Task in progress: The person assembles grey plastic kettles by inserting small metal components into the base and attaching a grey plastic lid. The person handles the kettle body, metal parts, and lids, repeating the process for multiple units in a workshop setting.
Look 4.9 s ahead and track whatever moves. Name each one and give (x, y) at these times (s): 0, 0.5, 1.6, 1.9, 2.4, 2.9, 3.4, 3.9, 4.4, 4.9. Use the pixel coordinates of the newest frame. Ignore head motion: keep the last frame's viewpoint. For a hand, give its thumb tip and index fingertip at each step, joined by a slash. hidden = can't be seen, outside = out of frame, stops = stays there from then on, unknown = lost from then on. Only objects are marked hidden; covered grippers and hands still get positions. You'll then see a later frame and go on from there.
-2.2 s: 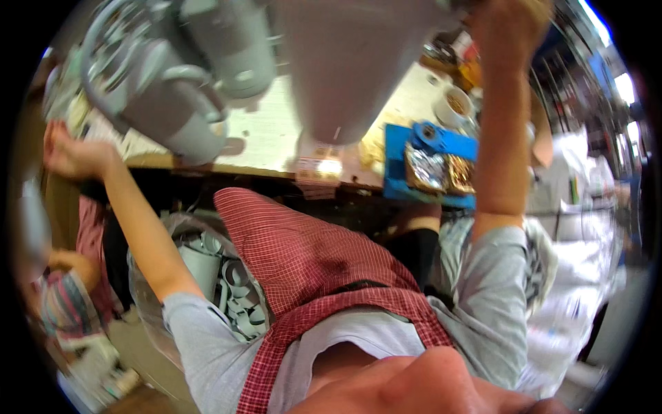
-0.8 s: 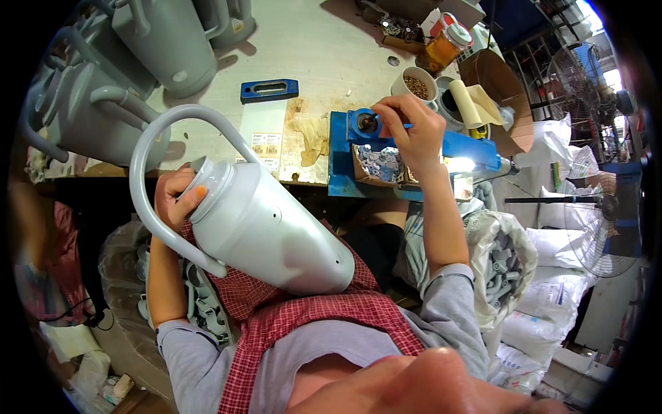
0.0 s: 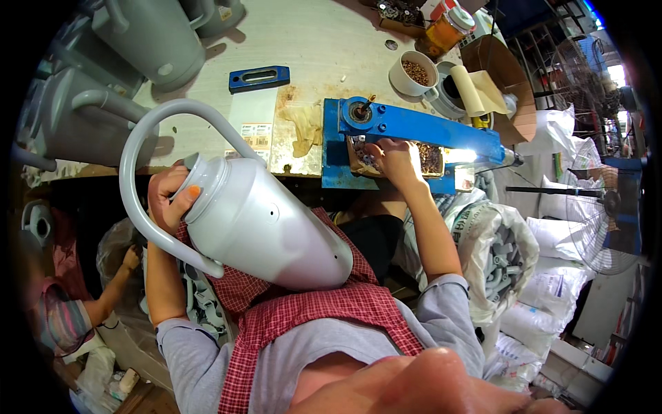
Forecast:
grey plastic kettle body with loop handle: (267, 225) (263, 220) (222, 154) (339, 127) (394, 131) (392, 132) (367, 126) (380, 132) (375, 120) (367, 116)
grey plastic side handle: hidden hidden hidden hidden hidden hidden (494, 258) (540, 220) (411, 96) (408, 97)
small silver metal washer: (369, 151) (392, 139) (374, 107) hidden hidden hidden hidden hidden hidden hidden
left hand: (197, 192)/(190, 194) (196, 190)/(191, 195) (96, 217)/(109, 185) (190, 147)/(211, 149) (291, 156)/(295, 135) (256, 146)/(261, 135) (247, 122)/(258, 118) (280, 143)/(272, 124) (332, 157)/(323, 117) (333, 157)/(317, 124)
right hand: (373, 146)/(376, 142) (396, 145)/(397, 139) (323, 191)/(347, 134) (451, 168)/(468, 148) (494, 173)/(505, 158) (471, 166)/(491, 159) (492, 253)/(503, 250) (529, 218)/(545, 206) (401, 115)/(394, 85) (398, 115)/(397, 89)

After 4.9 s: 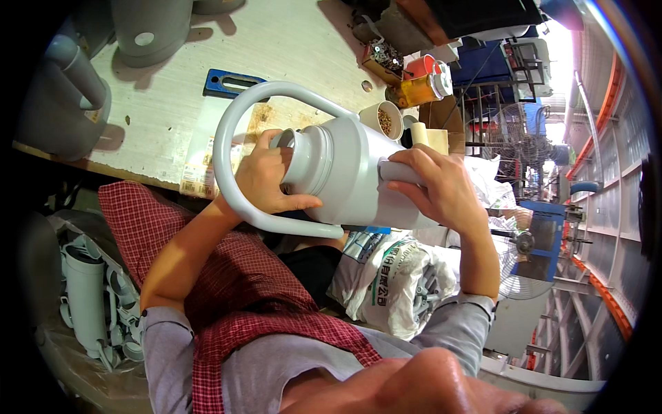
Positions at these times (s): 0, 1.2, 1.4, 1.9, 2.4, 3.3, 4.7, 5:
grey plastic kettle body with loop handle: (360, 174) (364, 180) (377, 173) (213, 169) (196, 188) (206, 201) (216, 197) (231, 187)
grey plastic side handle: (409, 173) (408, 129) (420, 105) (168, 76) (142, 105) (161, 115) (174, 117) (191, 100)
small brass rivet: hidden hidden hidden hidden hidden (350, 165) (378, 172) hidden
left hand: (320, 207)/(304, 166) (283, 162)/(287, 160) (264, 143)/(271, 142) (59, 241)/(81, 203) (65, 259)/(76, 224) (63, 257)/(80, 218) (69, 239)/(89, 206) (71, 219)/(97, 185)
right hand: (394, 186)/(401, 163) (424, 220)/(440, 217) (381, 218)/(384, 216) (375, 199)/(380, 196) (384, 207)/(385, 200) (365, 170)/(365, 160) (389, 172)/(396, 167) (385, 195)/(401, 181)

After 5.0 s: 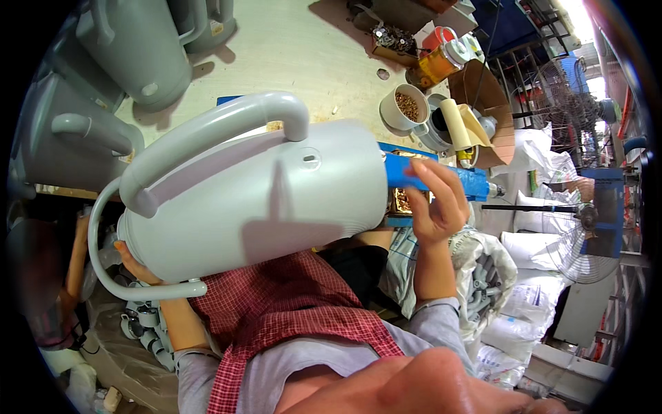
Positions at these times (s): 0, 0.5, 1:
grey plastic kettle body with loop handle: (259, 199) (302, 183) (279, 189)
grey plastic side handle: (205, 128) (279, 117) (275, 112)
left hand: (115, 242)/(136, 213) (146, 196)/(169, 171) (142, 200)/(165, 189)
right hand: (397, 184)/(410, 164) (409, 208)/(420, 198) (399, 143)/(415, 89)

